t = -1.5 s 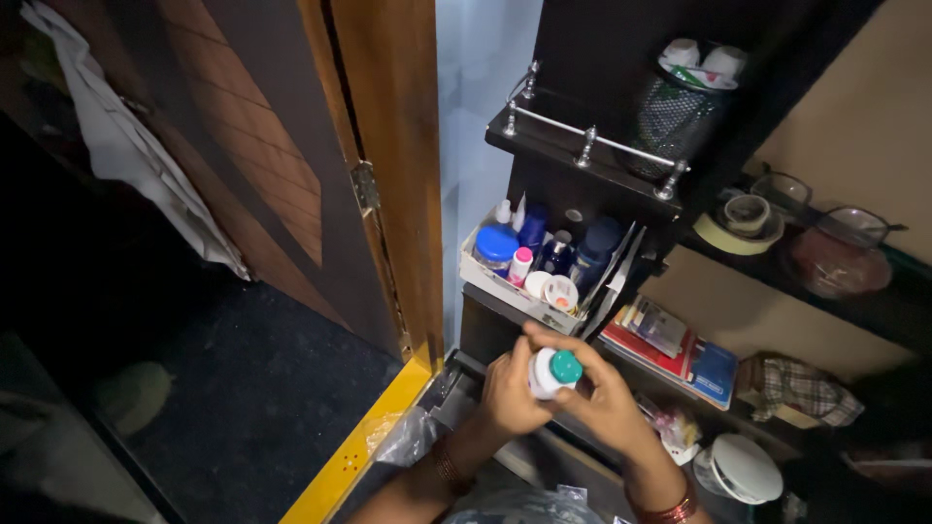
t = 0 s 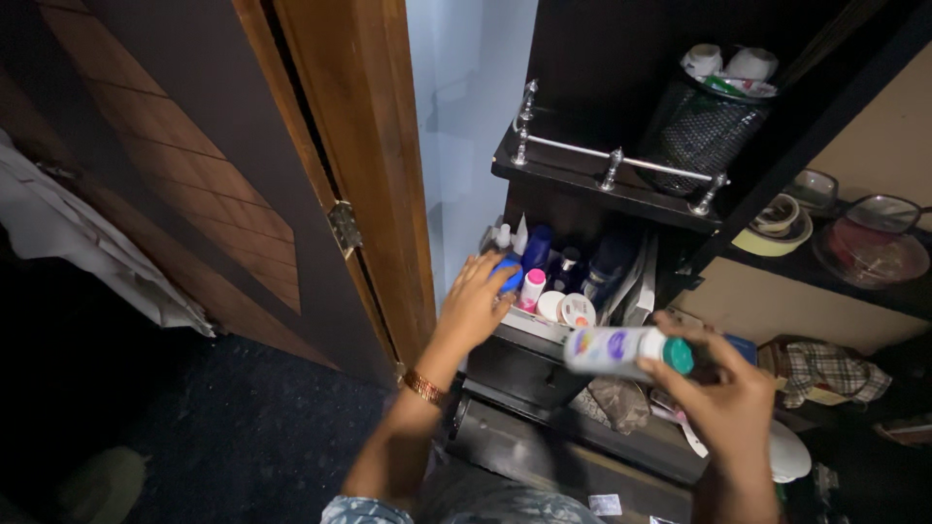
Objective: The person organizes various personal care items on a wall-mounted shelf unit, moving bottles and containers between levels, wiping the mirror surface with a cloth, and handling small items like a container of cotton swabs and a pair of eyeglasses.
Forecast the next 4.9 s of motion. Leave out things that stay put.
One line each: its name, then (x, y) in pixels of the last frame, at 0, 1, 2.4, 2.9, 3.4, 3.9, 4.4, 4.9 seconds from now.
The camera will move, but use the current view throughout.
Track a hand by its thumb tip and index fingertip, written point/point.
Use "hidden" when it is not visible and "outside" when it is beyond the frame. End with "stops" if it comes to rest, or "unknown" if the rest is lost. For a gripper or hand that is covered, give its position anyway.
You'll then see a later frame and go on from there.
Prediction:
white bottle with teal cap: (623, 351) (646, 323) (535, 270) (473, 267) (497, 270) (540, 255) (567, 257) (557, 260)
pink and white talc bottle: (532, 288) (500, 270) (504, 282) (451, 297) (470, 288) (511, 273) (512, 273) (549, 323)
small dark glass bottle: hidden hidden hidden hidden (558, 277) (589, 335) hidden hidden
left hand: (513, 295)/(514, 264) (472, 264)/(473, 247) (535, 298)/(513, 255) (490, 286)/(468, 259) (513, 291)/(487, 258) (548, 284)/(523, 253) (536, 279)/(525, 245) (556, 333)/(547, 311)
right hand: (652, 368)/(666, 337) (672, 345)/(707, 320) (551, 271)/(562, 237) (544, 284)/(544, 284) (556, 268)/(564, 265) (616, 326)/(600, 327) (562, 267)/(591, 250) (551, 265)/(582, 262)

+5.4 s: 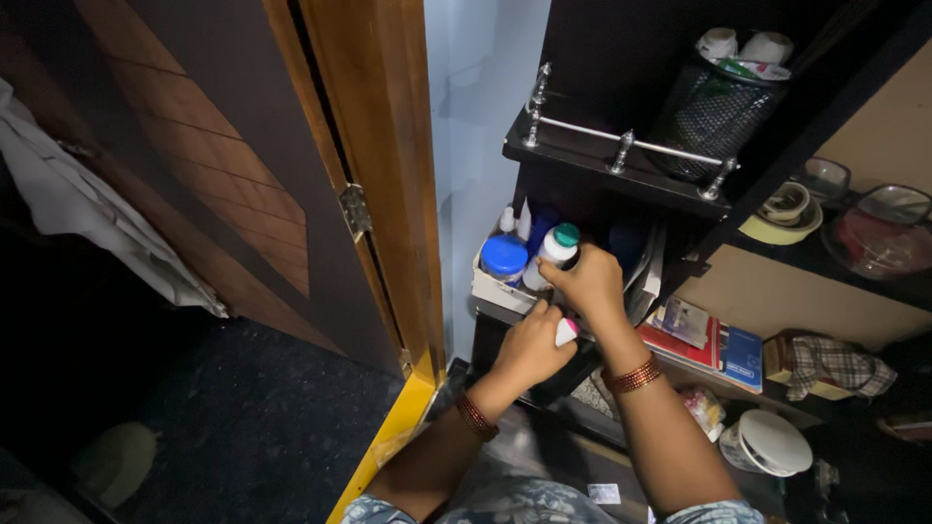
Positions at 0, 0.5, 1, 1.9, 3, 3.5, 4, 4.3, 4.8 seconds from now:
white bottle with teal cap: (553, 255) (549, 255) (575, 258) (610, 347) (619, 337) (612, 327) (623, 328) (573, 253) (509, 207)
pink and white talc bottle: (565, 332) (551, 319) (507, 218) (511, 266) (510, 219) (510, 223) (508, 204) (493, 188) (454, 195)
jar with blue lid: (504, 259) (504, 259) (504, 259) (520, 270) (522, 278) stops
small white spray bottle: (505, 221) (505, 221) (505, 221) (505, 221) hidden (497, 264) (485, 269) stops
white tube: (523, 221) (523, 221) (523, 221) (523, 221) (523, 221) (523, 221) (520, 226) (514, 207) (479, 212)
left hand: (571, 345)/(554, 326) (563, 330)/(553, 313) (522, 228)/(506, 211) (523, 287)/(502, 258) (520, 230)/(509, 213) (523, 242)/(509, 230) (516, 216)/(502, 206) (502, 197)/(486, 187) (465, 198)/(448, 196)
right hand: (539, 263)/(569, 256) (536, 268)/(567, 262) (560, 265)/(596, 253) (604, 357)/(632, 340) (610, 352)/(641, 332) (605, 342)/(636, 321) (617, 343)/(650, 317) (565, 273)/(602, 242) (497, 221)/(530, 182)

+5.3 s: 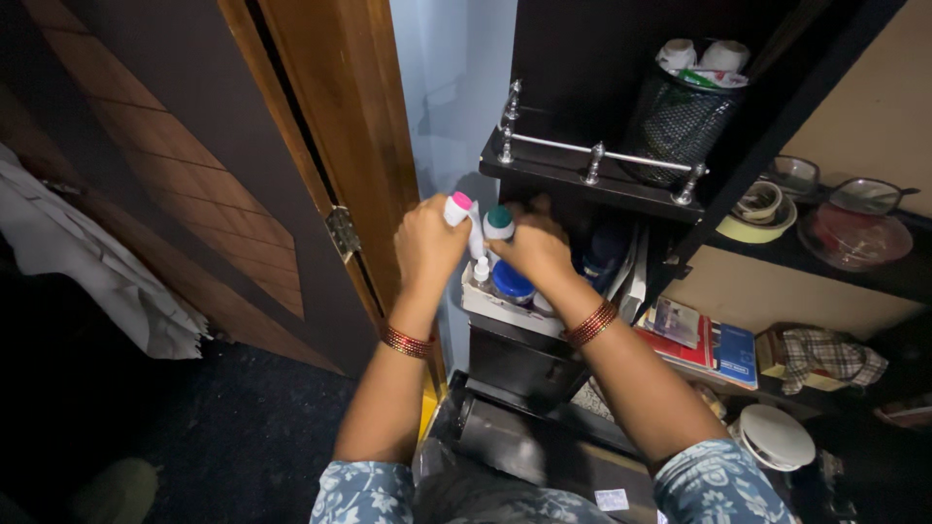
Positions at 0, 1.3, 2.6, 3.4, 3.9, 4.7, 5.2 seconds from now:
white bottle with teal cap: (498, 229) (511, 253) stops
pink and white talc bottle: (456, 210) (598, 353) (755, 479) (687, 464) (618, 422) (605, 413) (556, 328)
small dark glass bottle: hidden hidden outside (749, 466) (642, 417) hidden hidden
white tube: (476, 234) (495, 264) stops
checked cloth: (833, 357) (833, 357) (833, 357) (833, 357) (814, 383) outside outside
left hand: (466, 216)/(452, 210) (588, 323)/(604, 327) (766, 445)/(781, 453) (716, 450)/(728, 420) (635, 405)/(641, 398) (592, 373)/(616, 398) (544, 320)/(560, 290)
right hand: (490, 245)/(507, 209) (652, 386)/(638, 376) (780, 505)/(737, 488) (779, 459)/(767, 442) (790, 378)/(828, 361) outside outside

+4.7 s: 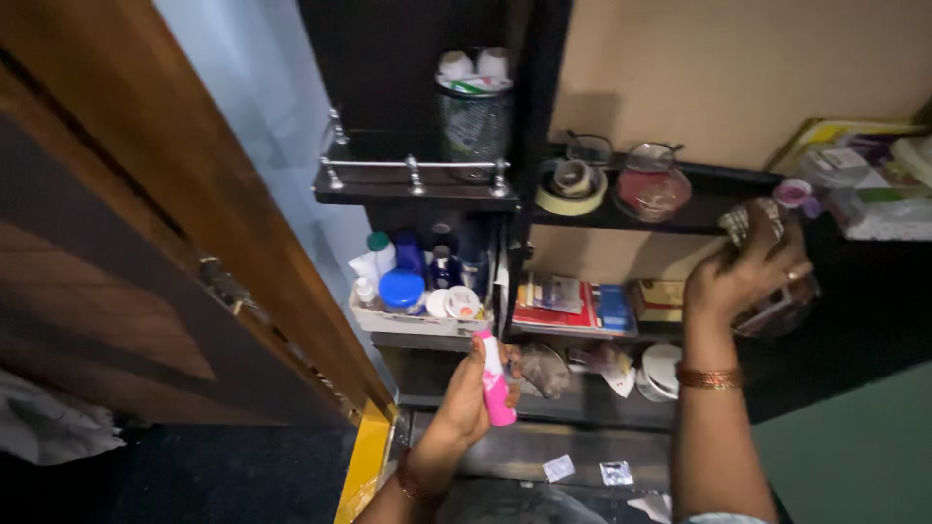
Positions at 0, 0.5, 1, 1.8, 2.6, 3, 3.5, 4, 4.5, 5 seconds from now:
pink and white talc bottle: (494, 377) (415, 315) (400, 82) (420, 93) stops
small dark glass bottle: hidden hidden (367, 84) hidden (400, 166) (399, 153) stops
checked cloth: (753, 223) (759, 228) (758, 231) (758, 235) (758, 232) (761, 233) (760, 235) (756, 235) (723, 236) (780, 267)
left hand: (473, 345)/(501, 361) (398, 311)/(412, 279) (416, 80)/(384, 66) (406, 88)/(362, 66) (407, 143)/(393, 127) (399, 128)/(383, 110) (413, 149)/(391, 139) (420, 126)/(399, 123) (399, 125)/(388, 154) (390, 157)/(377, 187)
right hand: (736, 249)/(755, 209) (750, 268)/(751, 234) (742, 271)/(750, 239) (750, 267)/(751, 239) (750, 266)/(752, 237) (752, 266)/(753, 238) (753, 268)/(751, 239) (749, 269)/(750, 239) (720, 267)/(737, 228) (776, 301)/(798, 263)

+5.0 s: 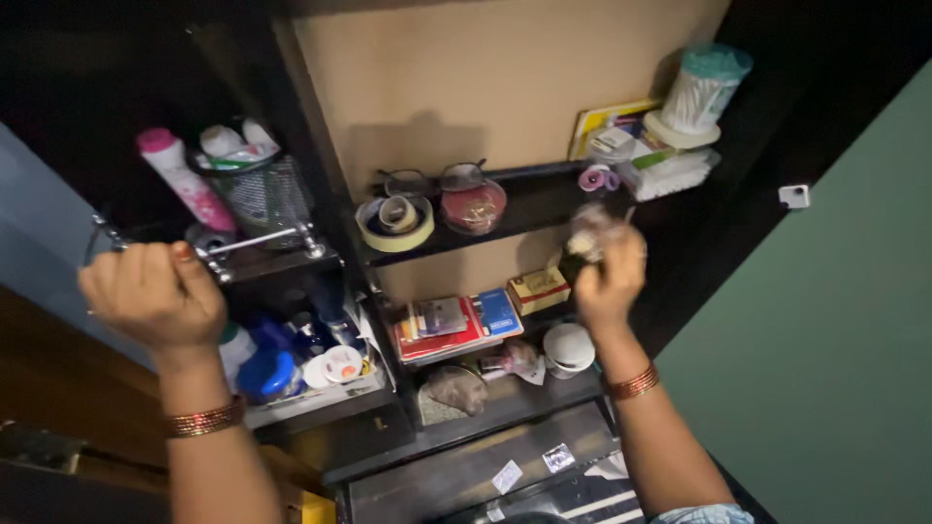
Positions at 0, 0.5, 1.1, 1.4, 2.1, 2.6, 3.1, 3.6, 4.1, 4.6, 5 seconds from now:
checked cloth: (591, 233) (713, 211) (622, 223) (571, 227) (591, 270) (597, 269) (721, 281) (810, 221) (591, 245) (541, 312) (788, 248)
left hand: (179, 250)/(182, 283) (174, 251)/(179, 282) (177, 251)/(182, 286) (178, 250)/(180, 285) (173, 246)/(173, 278) (164, 252)/(167, 278) (162, 254)/(170, 276) (162, 257)/(169, 280) (165, 262)/(172, 284) (163, 263)/(168, 279) (171, 275)/(170, 282)
right hand: (596, 263)/(598, 227) (699, 240)/(725, 199) (619, 251)/(633, 210) (565, 258)/(571, 212) (604, 271)/(614, 266) (604, 272)/(617, 259) (730, 313)/(716, 280) (786, 264)/(784, 232) (593, 281)/(586, 237) (536, 337)/(533, 310) (783, 314)/(786, 263)

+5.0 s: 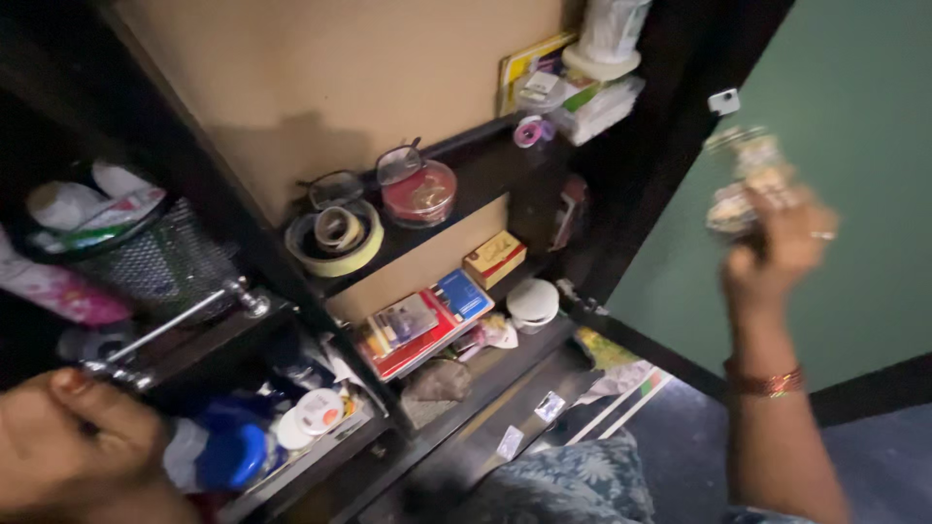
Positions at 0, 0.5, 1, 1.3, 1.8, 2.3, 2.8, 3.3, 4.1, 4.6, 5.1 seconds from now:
checked cloth: (746, 178) outside outside (827, 21) outside (731, 2) (735, 5) outside outside outside outside
left hand: (102, 428)/(100, 435) (485, 360)/(479, 334) (540, 210)/(534, 197) (539, 208)/(532, 185) (526, 206)/(519, 184) (515, 219)/(513, 181) (519, 220)/(514, 180) (517, 224)/(512, 182) (516, 216)/(517, 183) (516, 208)/(513, 186) (509, 205)/(506, 187)
right hand: (754, 238)/(750, 192) (927, 106)/outside outside (845, 86)/(808, 56) (817, 42)/(788, 5) (788, 17)/outside (800, 16)/(776, 7) (821, 4)/outside outside outside outside

